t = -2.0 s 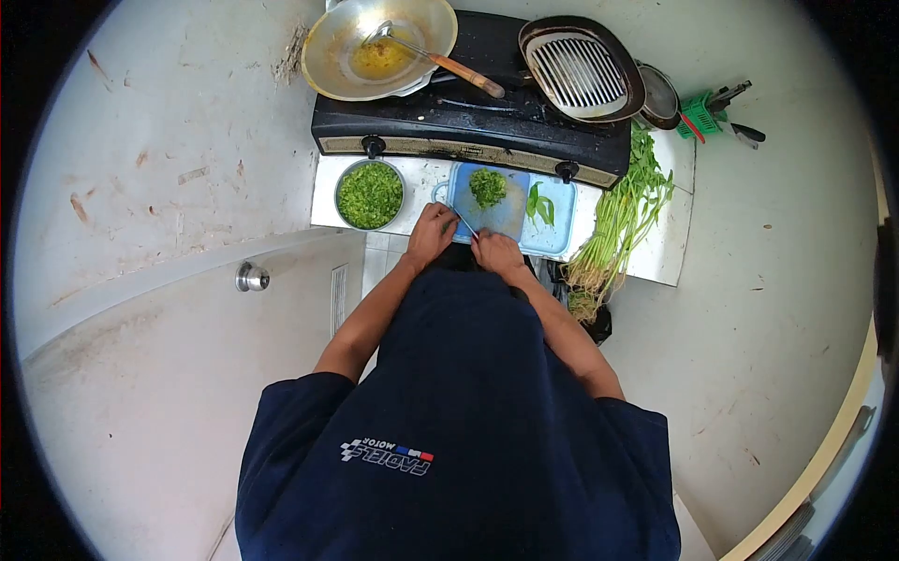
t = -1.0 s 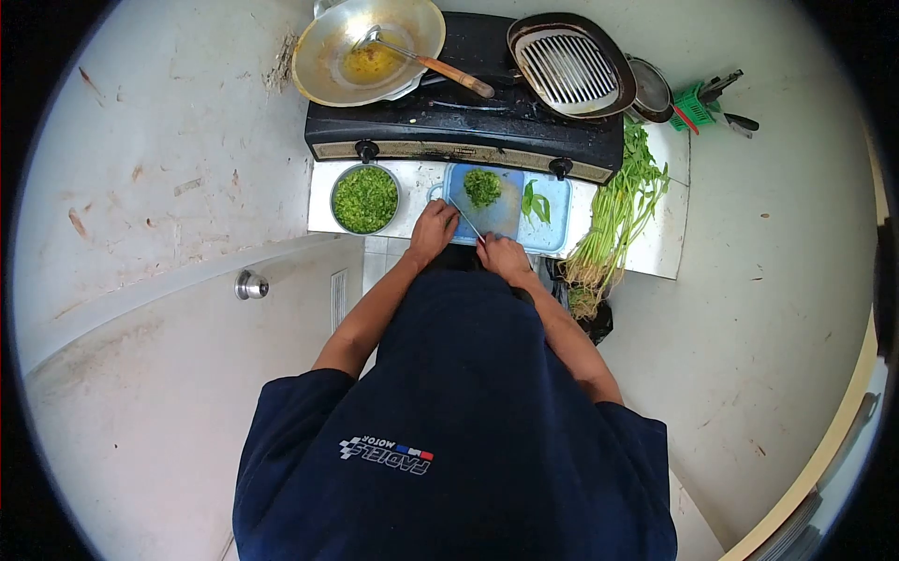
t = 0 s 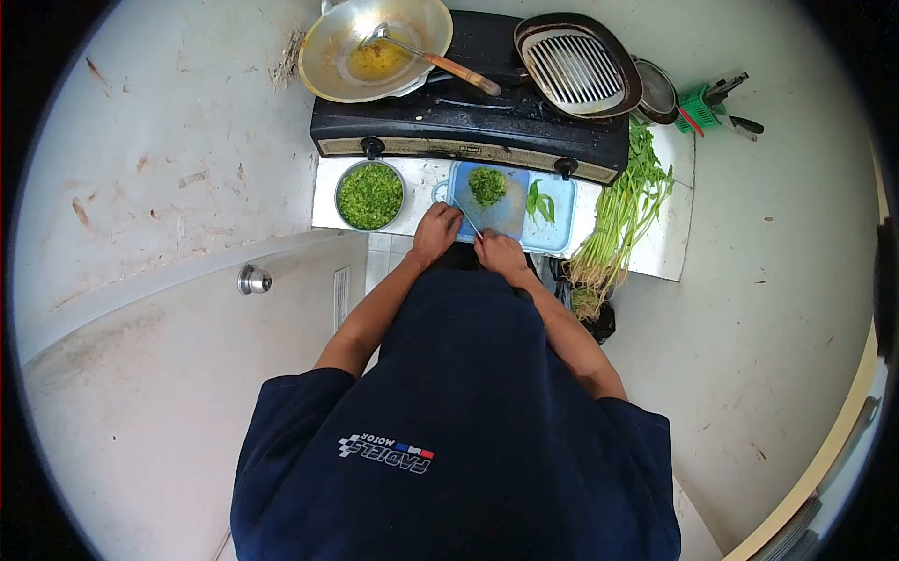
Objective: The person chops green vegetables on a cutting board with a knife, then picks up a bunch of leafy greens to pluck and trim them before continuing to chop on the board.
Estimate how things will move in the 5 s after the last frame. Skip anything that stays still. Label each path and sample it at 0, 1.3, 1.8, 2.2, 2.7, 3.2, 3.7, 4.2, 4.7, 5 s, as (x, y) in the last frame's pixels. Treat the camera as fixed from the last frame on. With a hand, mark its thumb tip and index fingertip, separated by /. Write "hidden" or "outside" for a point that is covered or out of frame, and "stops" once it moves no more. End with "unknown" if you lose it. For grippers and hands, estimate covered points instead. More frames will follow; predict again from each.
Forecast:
red-handled kitchen knife: (472, 224) (470, 223) (469, 226) (467, 225) (470, 226) (465, 223) (484, 211) (475, 223) stops

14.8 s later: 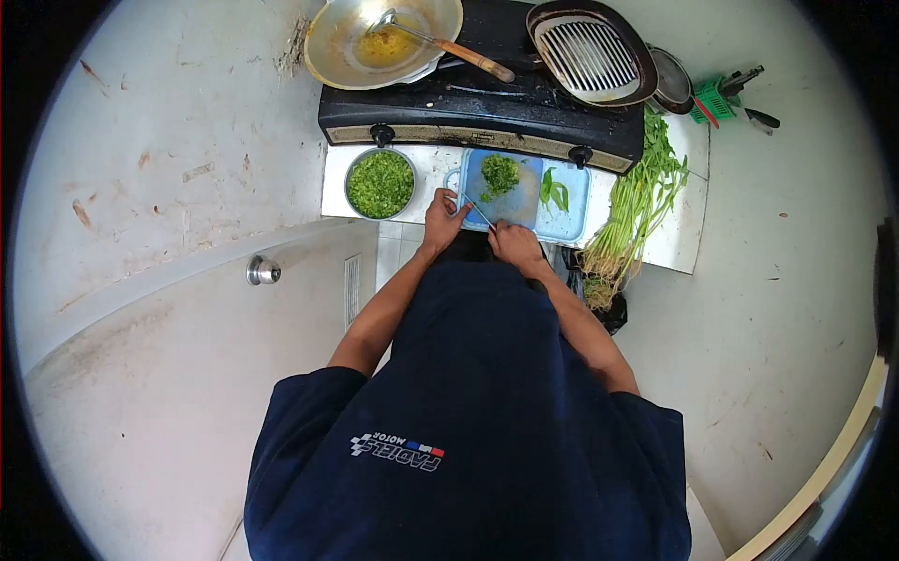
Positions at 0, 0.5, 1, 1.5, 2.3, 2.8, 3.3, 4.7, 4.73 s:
red-handled kitchen knife: (483, 215) (485, 210) (491, 207) (496, 203) (506, 215) (507, 199) (505, 198) (599, 252) (600, 254)
left hand: (470, 206)/(453, 197) (470, 207)/(453, 197) (462, 202)/(456, 191) (484, 209)/(493, 187) (462, 188)/(465, 159) (454, 191)/(457, 171) (465, 198)/(476, 183) (555, 190)/(561, 189) (555, 189)/(561, 188)
right hand: (490, 233)/(504, 231) (493, 229)/(506, 228) (497, 224)/(510, 224) (504, 219)/(520, 215) (520, 228)/(530, 222) (522, 215)/(532, 208) (520, 211)/(531, 203) (597, 273)/(601, 280) (598, 274)/(601, 281)

